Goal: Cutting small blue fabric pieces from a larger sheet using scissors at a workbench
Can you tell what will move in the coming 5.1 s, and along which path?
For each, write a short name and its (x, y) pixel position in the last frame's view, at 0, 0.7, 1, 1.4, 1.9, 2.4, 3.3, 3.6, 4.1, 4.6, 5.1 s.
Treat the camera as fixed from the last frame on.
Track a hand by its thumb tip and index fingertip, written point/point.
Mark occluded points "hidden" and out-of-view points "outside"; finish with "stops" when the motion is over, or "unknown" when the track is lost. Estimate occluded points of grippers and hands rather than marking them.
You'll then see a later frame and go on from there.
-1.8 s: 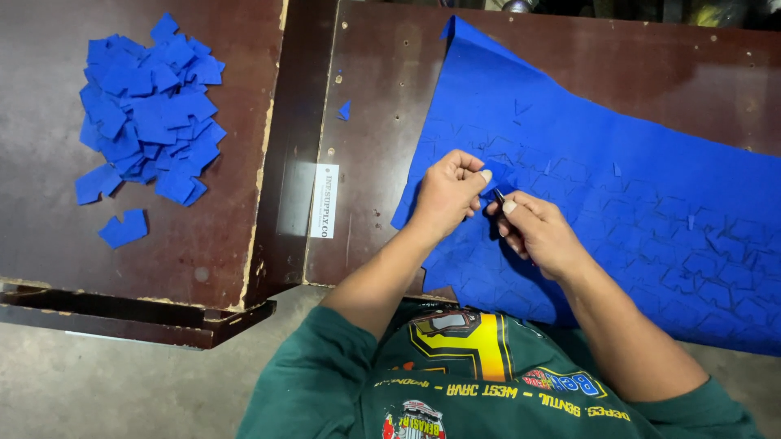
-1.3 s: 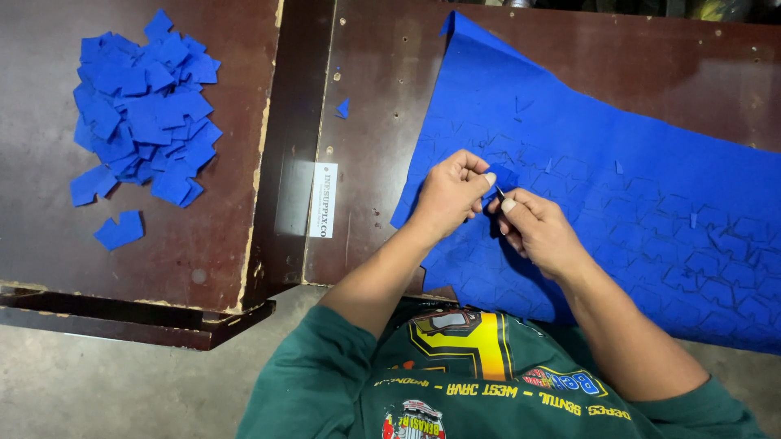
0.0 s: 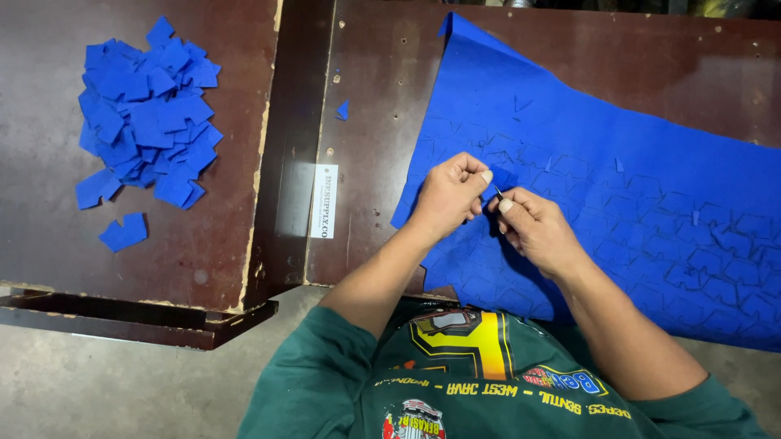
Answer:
red-handled thread snips: (503, 200) (509, 198) (509, 200) (513, 197) (508, 202) (506, 202) (507, 203) (521, 198) (530, 219) (507, 201) (509, 198)
right hand: (502, 202)/(490, 210) (513, 199)/(497, 207) (511, 202)/(495, 209) (517, 198)/(500, 203) (511, 203)/(496, 209) (508, 203)/(494, 208) (508, 199)/(497, 212) (506, 206)/(505, 202) (535, 196)/(512, 194) (514, 196)/(494, 198) (515, 198)/(498, 200)

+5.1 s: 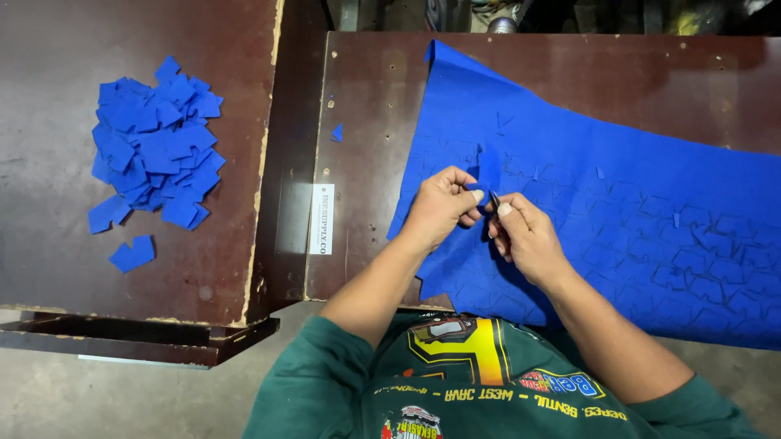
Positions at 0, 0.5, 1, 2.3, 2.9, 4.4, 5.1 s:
red-handled thread snips: (498, 207) (497, 204) (493, 206) (496, 203) (498, 204) (509, 229) (499, 208)
small notched blue fabric piece: (486, 180) (485, 180) (489, 182) (490, 182) (493, 185) (488, 189) (486, 199)

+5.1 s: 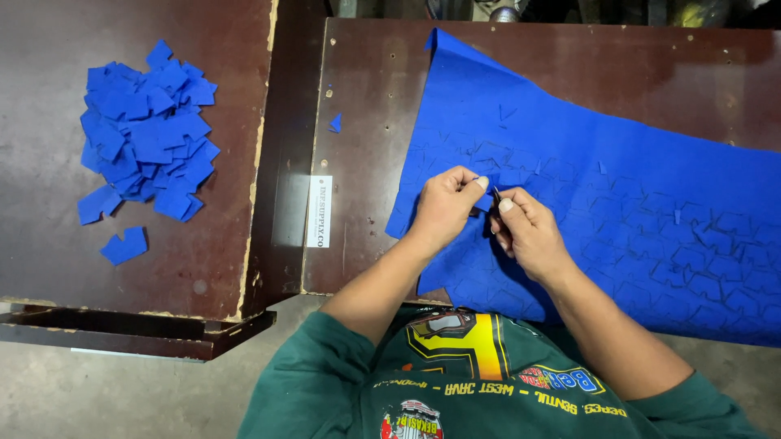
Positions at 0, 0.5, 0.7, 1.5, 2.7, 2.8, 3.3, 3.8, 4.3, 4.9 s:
red-handled thread snips: (499, 204) (500, 201) (499, 201) (502, 199) (499, 201) (502, 198) (508, 209) (503, 201) (505, 187) (548, 175)
small notched blue fabric piece: (487, 194) (488, 197) (488, 197) (491, 204) (489, 206) (489, 206) (464, 178) (347, 189) (351, 199) (351, 199)
left hand: (481, 184)/(483, 190) (484, 187)/(486, 193) (486, 187)/(486, 195) (489, 194)/(489, 199) (486, 196)/(488, 202) (487, 196)/(489, 202) (459, 165)/(461, 158) (347, 190)/(342, 182) (429, 233)/(427, 215) (421, 233)/(429, 202)
right hand: (503, 201)/(489, 208) (505, 202)/(490, 206) (503, 202)/(491, 206) (506, 200)/(496, 207) (505, 202)/(489, 202) (508, 201)/(492, 202) (513, 196)/(495, 194) (507, 201)/(492, 197) (512, 186)/(497, 187) (553, 180)/(556, 169)

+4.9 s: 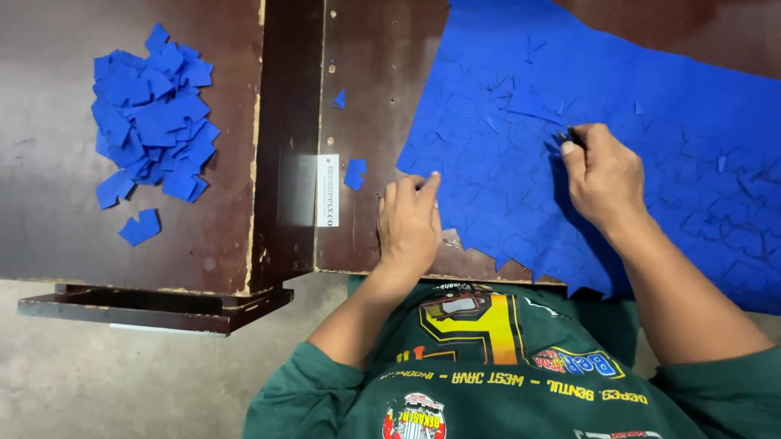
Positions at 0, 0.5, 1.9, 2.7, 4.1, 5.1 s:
red-handled thread snips: (566, 139) (557, 131) (536, 152) (524, 177) (523, 161) (548, 130)
large blue fabric sheet: (608, 152) (607, 144) (598, 136) (598, 136) (592, 136) (582, 115)
left hand: (431, 207)/(437, 175) (446, 205)/(439, 193) (534, 111)/(520, 81) (694, 296)/(741, 288) (449, 192)/(440, 185) (441, 184)/(440, 178)
right hand: (572, 145)/(576, 133) (562, 141)/(564, 124) (523, 155)/(516, 150) (544, 146)/(528, 169) (527, 168)/(509, 174) (542, 146)/(555, 111)

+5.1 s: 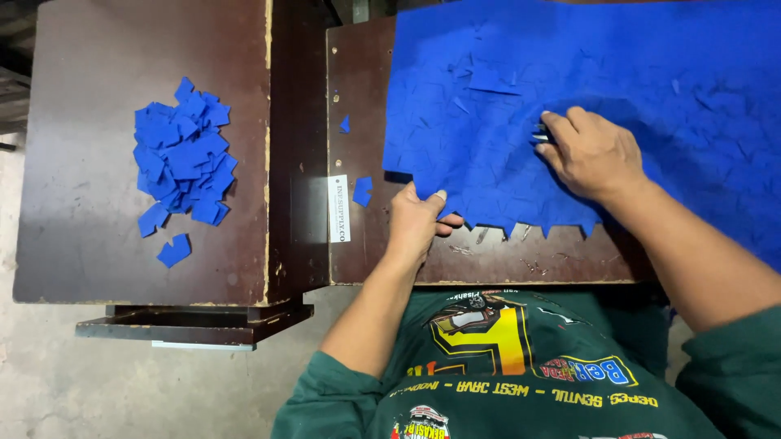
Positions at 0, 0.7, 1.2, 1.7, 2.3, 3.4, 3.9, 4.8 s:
red-handled thread snips: (543, 133) (579, 106) (543, 250) (533, 249) (533, 250) (620, 109) (562, 249) (556, 249)
large blue fabric sheet: (571, 116) (578, 86) (576, 92) (573, 93) (570, 89) (561, 89) (530, 82) (553, 90)
left hand: (444, 192)/(443, 187) (487, 196)/(469, 196) (490, 194)/(479, 194) (488, 190)/(480, 196) (490, 194)/(480, 195) (494, 203)/(464, 208) (497, 198)/(520, 216) (524, 207)/(536, 237)
right hand: (539, 149)/(548, 115) (574, 113)/(582, 77) (532, 225)/(510, 228) (521, 222)/(501, 228) (522, 228)/(503, 234) (613, 118)/(634, 91) (553, 219)/(532, 220) (564, 219)/(548, 226)

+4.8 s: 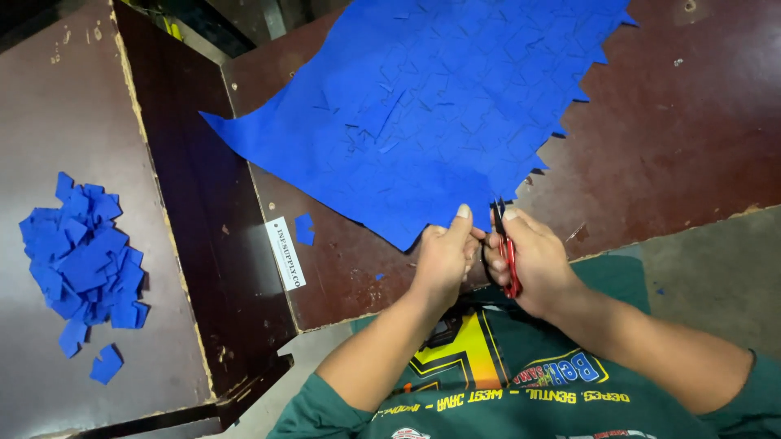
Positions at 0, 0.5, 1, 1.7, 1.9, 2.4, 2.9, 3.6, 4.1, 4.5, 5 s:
red-handled thread snips: (505, 248) (506, 249) (503, 241) (500, 206) (497, 199) (495, 201) (496, 202) (497, 198) (502, 198) (502, 202) (506, 223)
large blue fabric sheet: (458, 85) (455, 89) (452, 88) (444, 57) (448, 47) (448, 56) (450, 58) (448, 58) (447, 60) (445, 61) (416, 83)
left hand: (465, 210)/(485, 238) (465, 216)/(482, 242) (467, 216)/(482, 242) (459, 173)/(469, 210) (459, 167)/(470, 205) (463, 178)/(472, 217) (465, 181)/(472, 221) (464, 180)/(471, 219) (464, 179)/(471, 220) (463, 182)/(471, 219) (432, 210)/(446, 230)
right hand: (506, 214)/(492, 226) (506, 213)/(489, 229) (501, 206)/(490, 230) (496, 170)/(480, 179) (494, 163)/(478, 173) (492, 168)/(483, 191) (493, 168)/(484, 193) (492, 163)/(483, 191) (493, 165)/(483, 179) (489, 161)/(481, 188) (484, 195)/(468, 204)

